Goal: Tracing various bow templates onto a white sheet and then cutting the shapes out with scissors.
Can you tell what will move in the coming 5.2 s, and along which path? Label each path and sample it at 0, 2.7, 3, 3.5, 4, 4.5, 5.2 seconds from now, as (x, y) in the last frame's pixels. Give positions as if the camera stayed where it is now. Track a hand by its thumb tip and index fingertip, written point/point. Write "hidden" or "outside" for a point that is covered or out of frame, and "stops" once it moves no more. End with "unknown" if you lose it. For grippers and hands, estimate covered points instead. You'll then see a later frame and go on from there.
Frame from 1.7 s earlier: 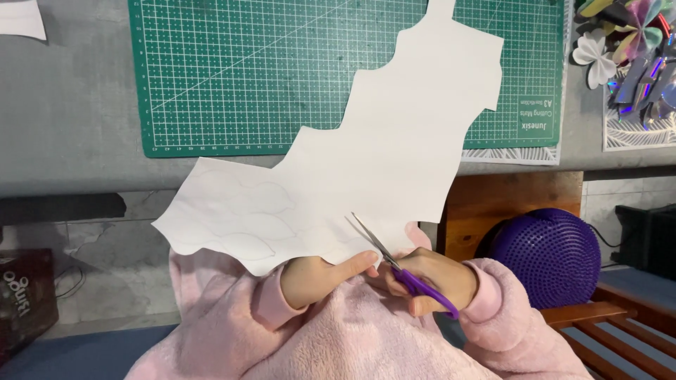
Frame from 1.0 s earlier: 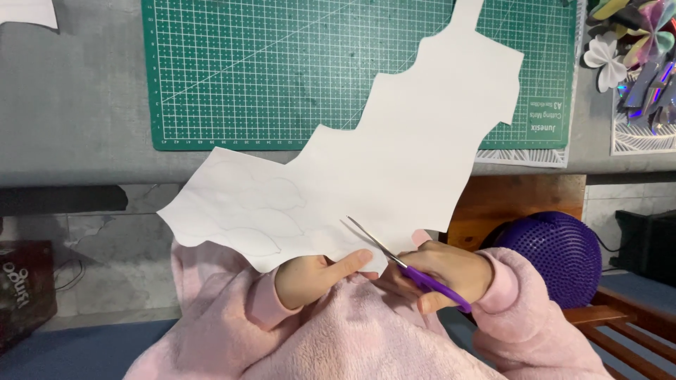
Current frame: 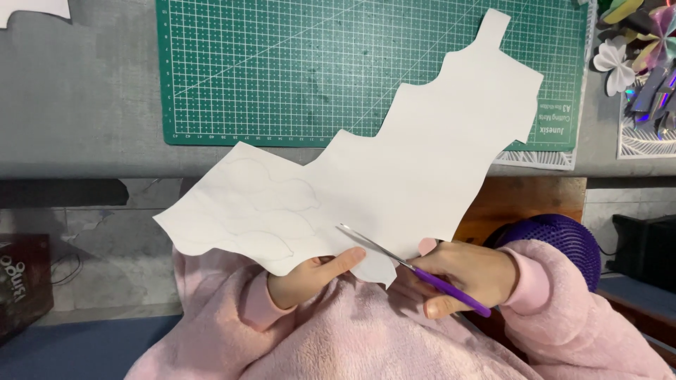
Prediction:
white paper sheet with traced shapes: (380, 182) (399, 187) (404, 189) (408, 189) (411, 191) (411, 194) (403, 158)
purple-handled scissors: (410, 267) (399, 254) (403, 253) (397, 251) (400, 254) (398, 253) (385, 266)
left hand: (358, 256)/(363, 242) outside/(340, 354) (368, 307)/(366, 283) (354, 292)/(354, 274) (288, 310)/(274, 274) (280, 313)/(266, 275) (328, 250)/(319, 225)
right hand: (430, 315)/(442, 296) (426, 308)/(426, 285) (423, 306)/(436, 280) (409, 296)/(400, 277) (405, 292)/(386, 272) (405, 293)/(387, 275) (378, 310)/(364, 288)

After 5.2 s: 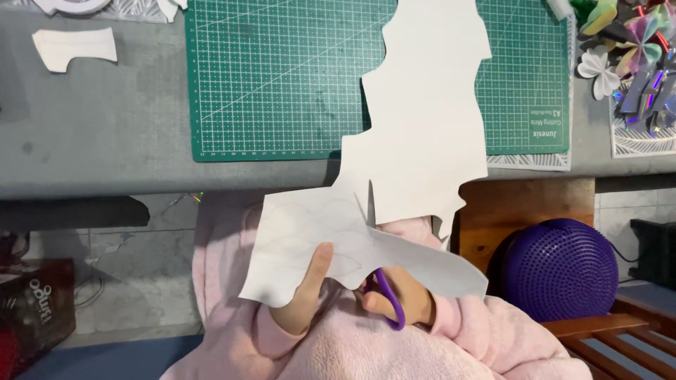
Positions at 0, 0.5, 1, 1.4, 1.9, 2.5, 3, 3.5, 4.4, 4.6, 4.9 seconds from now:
white paper sheet with traced shapes: (391, 164) (397, 168) (397, 165) (395, 166) (394, 167) (389, 189) (370, 177) (386, 191) stops
purple-handled scissors: (377, 264) (386, 266) (384, 266) (383, 267) (383, 265) (376, 249) (380, 251) (375, 238) (371, 240) stops
left hand: (324, 252)/(315, 228) (336, 252)/(326, 225) (340, 252)/(334, 234) (337, 252)/(328, 232) (337, 252)/(335, 234) (328, 237)/(322, 212) (273, 297)/(280, 250) (274, 301)/(242, 258) (269, 295)/(241, 257) stops
right hand: (371, 304)/(360, 287) (376, 297)/(352, 269) (370, 295)/(353, 255) (366, 296)/(366, 251) (366, 291)/(354, 256) (372, 296)/(365, 278) (360, 299)/(343, 250) (371, 287)/(356, 268) (361, 280)/(350, 262) (358, 270)/(347, 253) (356, 281)/(344, 259)

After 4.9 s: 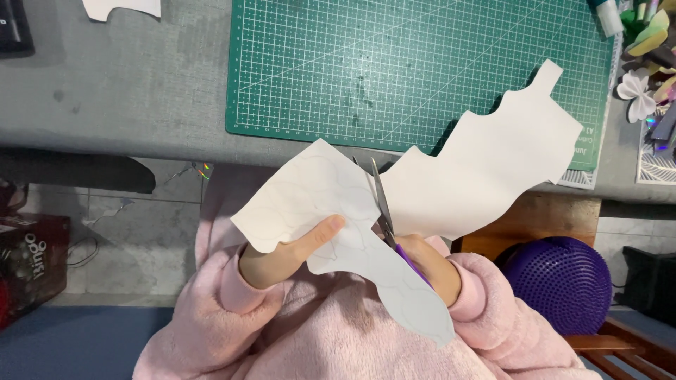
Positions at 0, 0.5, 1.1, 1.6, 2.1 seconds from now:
white paper sheet with traced shapes: (412, 196) (415, 196) (355, 191) stops
purple-handled scissors: (393, 241) (387, 230) stops
left hand: (287, 287)/(262, 244) (335, 215)/(339, 197) (333, 211)/(335, 195) (333, 211)/(335, 197) (337, 212)/(341, 199)
right hand: (376, 282)/(365, 258) (359, 278)/(357, 254) (360, 268)/(356, 250) (373, 279)/(352, 243) (385, 284)/(347, 234)

